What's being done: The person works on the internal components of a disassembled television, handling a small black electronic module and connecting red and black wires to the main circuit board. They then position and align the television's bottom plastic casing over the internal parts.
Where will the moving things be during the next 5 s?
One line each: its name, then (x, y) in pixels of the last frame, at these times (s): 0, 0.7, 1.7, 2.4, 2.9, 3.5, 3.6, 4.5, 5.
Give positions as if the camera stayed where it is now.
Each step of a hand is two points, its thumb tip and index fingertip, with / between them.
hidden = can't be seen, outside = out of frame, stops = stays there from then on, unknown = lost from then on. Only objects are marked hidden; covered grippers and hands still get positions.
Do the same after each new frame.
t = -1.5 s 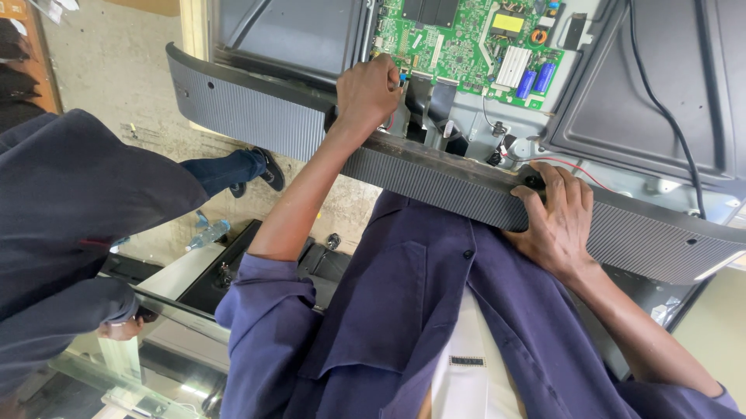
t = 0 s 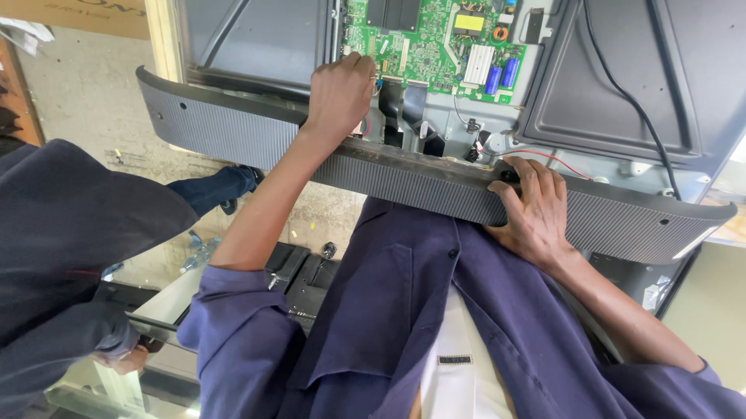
left hand: (353, 77)/(361, 86) (374, 89)/(367, 111) (371, 92)/(362, 110) (369, 91)/(365, 106) (369, 90)/(367, 102) (365, 88)/(359, 103) (364, 89)/(359, 103) (354, 91)/(363, 103) (356, 92)/(366, 101)

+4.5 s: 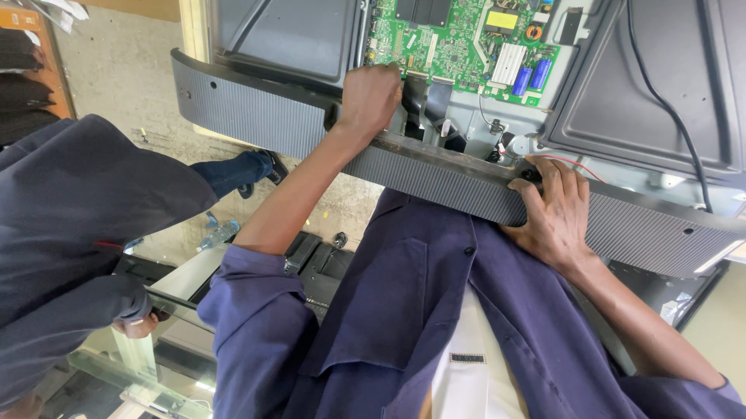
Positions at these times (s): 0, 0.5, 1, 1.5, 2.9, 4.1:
left hand: (378, 84)/(386, 96) (380, 85)/(389, 94) (379, 84)/(388, 92) (399, 75)/(378, 95) (381, 81)/(385, 91) (375, 92)/(386, 98)

